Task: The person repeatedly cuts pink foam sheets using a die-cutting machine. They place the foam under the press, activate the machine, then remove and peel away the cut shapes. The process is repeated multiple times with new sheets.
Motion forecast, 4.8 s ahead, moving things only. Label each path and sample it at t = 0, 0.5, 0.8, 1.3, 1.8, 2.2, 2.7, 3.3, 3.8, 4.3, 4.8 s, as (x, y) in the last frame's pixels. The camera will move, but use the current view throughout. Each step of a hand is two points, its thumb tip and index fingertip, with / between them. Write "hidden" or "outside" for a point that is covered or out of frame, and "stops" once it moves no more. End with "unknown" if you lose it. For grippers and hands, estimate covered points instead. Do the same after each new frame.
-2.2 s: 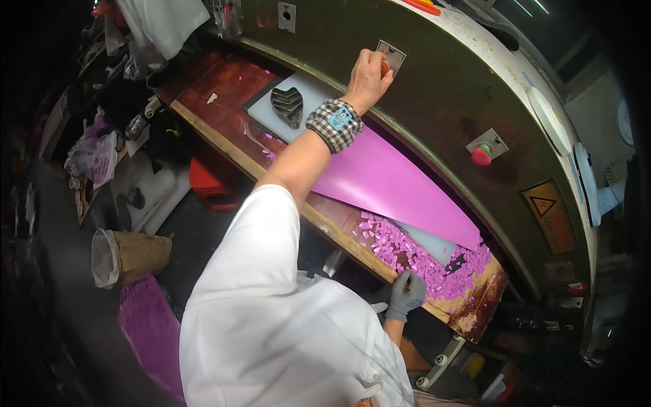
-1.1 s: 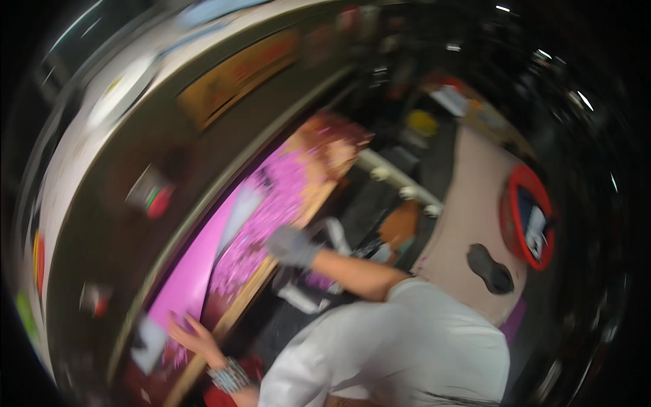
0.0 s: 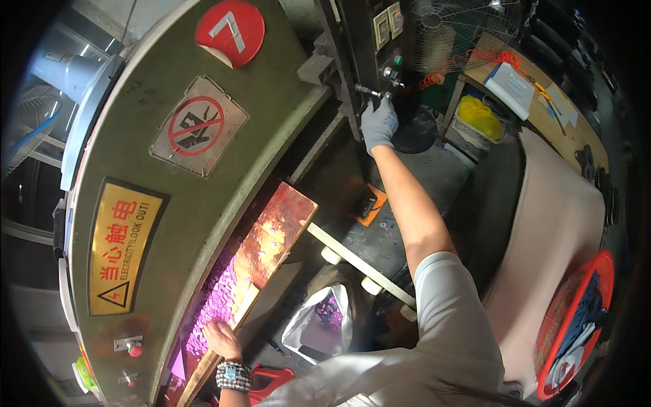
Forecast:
red-brown wooden sliding tray: (239, 280) (237, 283) (245, 278) (240, 290) (229, 306) (242, 296) (249, 278) (244, 278) (238, 278) (244, 277) (244, 265)
right hand: (368, 101)/(378, 94) (412, 74)/(417, 74) (396, 88)/(382, 89) (408, 85)/(408, 87) (417, 80)/(418, 82) (416, 94)/(392, 111) (377, 100)/(389, 93) (387, 95)/(378, 110) (375, 109)/(370, 114) (404, 82)/(407, 82) (392, 8)/outside

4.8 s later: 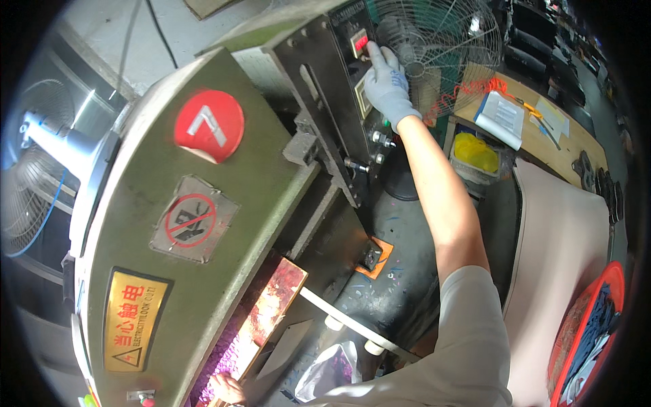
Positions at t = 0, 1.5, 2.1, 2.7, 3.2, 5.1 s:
pink foam sheet: outside outside (190, 372) (202, 362) (225, 344) (225, 344)
red-brown wooden sliding tray: (247, 331) outside outside outside outside outside
left hand: (223, 377)/(219, 374) outside outside outside outside outside
right hand: (370, 70)/(370, 45) outside/(174, 403) outside/(159, 398) outside/(164, 402) outside outside

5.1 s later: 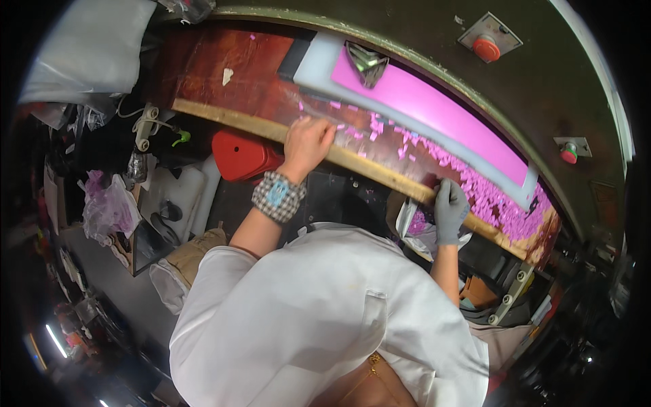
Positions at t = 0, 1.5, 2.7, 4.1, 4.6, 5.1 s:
shield-shaped metal cutting die: (366, 64) (437, 211) (367, 164) stops
red-brown wooden sliding tray: (371, 137) (338, 191) (333, 190) (465, 229) (465, 229) (452, 235)
slotted pink foam cutout: hidden (332, 159) (232, 147) stops
left hand: (334, 126)/(329, 128) (315, 164)/(316, 165) (286, 200)/(284, 202) (362, 227)/(361, 222) (345, 225)/(342, 218) (358, 237)/(354, 228)
right hand: (445, 174)/(444, 172) (454, 218)/(450, 191) (436, 222)/(456, 212) (569, 318)/(569, 313) (576, 301)/(576, 299) (568, 314)/(570, 307)

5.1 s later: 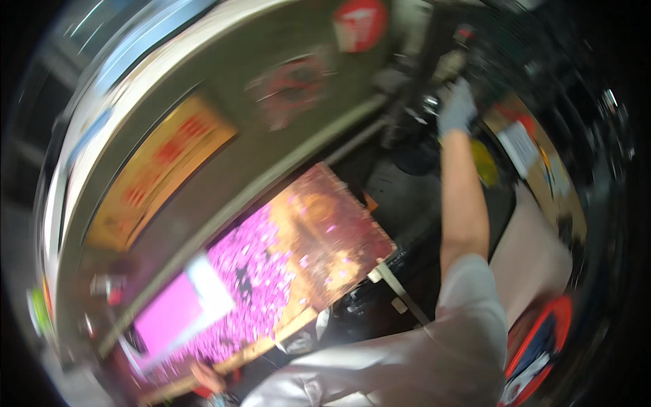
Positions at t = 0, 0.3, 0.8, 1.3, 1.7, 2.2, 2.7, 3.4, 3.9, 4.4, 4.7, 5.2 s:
shield-shaped metal cutting die: (134, 340) (134, 340) (134, 340) (134, 340) (134, 340) (134, 340) (172, 382) outside (180, 389) (172, 382) stops
red-brown wooden sliding tray: (249, 290) (220, 322) (190, 346) (184, 351) (182, 352) (187, 377) (193, 404) (193, 404) (193, 404) (205, 397) (206, 397) (211, 391)
slotted pink foam cutout: hidden hidden hidden hidden hidden hidden hidden (190, 395) (175, 399) (195, 405) (191, 400) (189, 392)
left hand: (198, 363)/(197, 360) (214, 352)/(215, 354) (187, 369)/(183, 367) (176, 368)/(175, 367) (177, 371)/(176, 371) (184, 390)/(183, 389) (186, 396)/(179, 391) (189, 405)/(194, 405) outside/(180, 404) outside outside (194, 402)/(194, 402)
right hand: (460, 82)/(452, 77) (356, 164)/(350, 155) (168, 314)/(162, 296) (162, 290)/(174, 280) (206, 349)/(207, 340) (193, 363)/(192, 355) (174, 384)/(174, 362) outside/(210, 392) (195, 388)/(179, 370) (196, 386)/(182, 373) (169, 333)/(182, 316) (219, 367)/(227, 353)

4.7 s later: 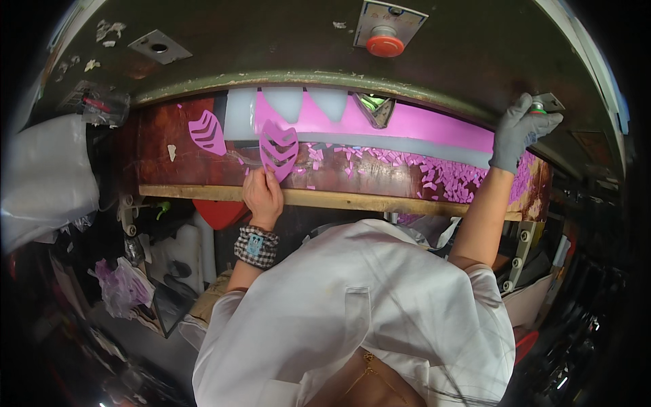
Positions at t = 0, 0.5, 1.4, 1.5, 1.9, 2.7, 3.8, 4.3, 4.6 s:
shield-shaped metal cutting die: (375, 109) (375, 109) (394, 145) (435, 154) (480, 242) (477, 251) (430, 142) (438, 145) (441, 159)
red-brown wooden sliding tray: (341, 163) (341, 156) (359, 175) stops
slotted pink foam cutout: (278, 151) (272, 134) (303, 121) (306, 123) (401, 165) (389, 169) (212, 139) stops
slotted pink foam cutout: hidden hidden hidden hidden (463, 213) (397, 164) (211, 140) stops
left hand: (270, 169)/(270, 167) (265, 156)/(263, 155) (300, 138)/(295, 131) (297, 152)/(293, 145) (399, 194)/(400, 185) (380, 176)/(387, 178) (273, 180)/(271, 169) (278, 175)/(279, 171) (279, 180)/(280, 176)
right hand: (521, 94)/(559, 122) (458, 152)/(478, 148) (387, 142)/(414, 109) (437, 154)/(448, 126) (481, 236)/(487, 217) (489, 255)/(484, 228) (416, 139)/(433, 130) (429, 132)/(434, 137) (490, 209)/(496, 205)

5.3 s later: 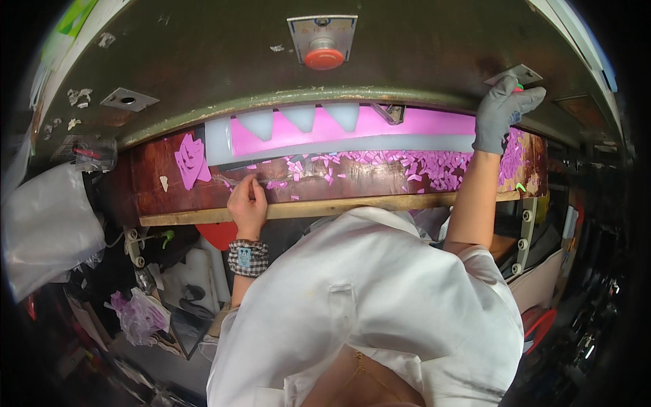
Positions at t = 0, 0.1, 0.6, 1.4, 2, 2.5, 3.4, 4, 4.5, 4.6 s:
shield-shaped metal cutting die: (390, 113) (390, 113) (398, 116) (411, 121) (466, 210) (446, 143) (389, 92) (389, 92) (382, 123) (397, 134)
red-brown wooden sliding tray: (341, 168) (346, 166) (356, 172) (354, 202) (354, 202) (354, 202) (338, 154) (319, 151) (324, 179) (324, 179)
slotted pink foam cutout: hidden hidden hidden hidden (447, 172) (288, 131) (277, 164) (276, 156) (265, 155) (283, 160)
left hand: (254, 180)/(253, 174) (255, 177)/(254, 172) (259, 175)/(259, 173) (342, 146)/(345, 131) (436, 216)/(429, 206) (276, 151)/(279, 146) (266, 184)/(263, 179) (264, 170)/(260, 166) (256, 176)/(256, 170) (273, 172)/(270, 167)
right hand: (498, 79)/(539, 95) (490, 80)/(536, 100) (427, 177)/(433, 167) (402, 116)/(426, 91) (470, 198)/(464, 178) (424, 139)/(466, 117) (451, 45)/(510, 59) (395, 157)/(394, 151) (388, 127)/(408, 104) (396, 145)/(421, 121)

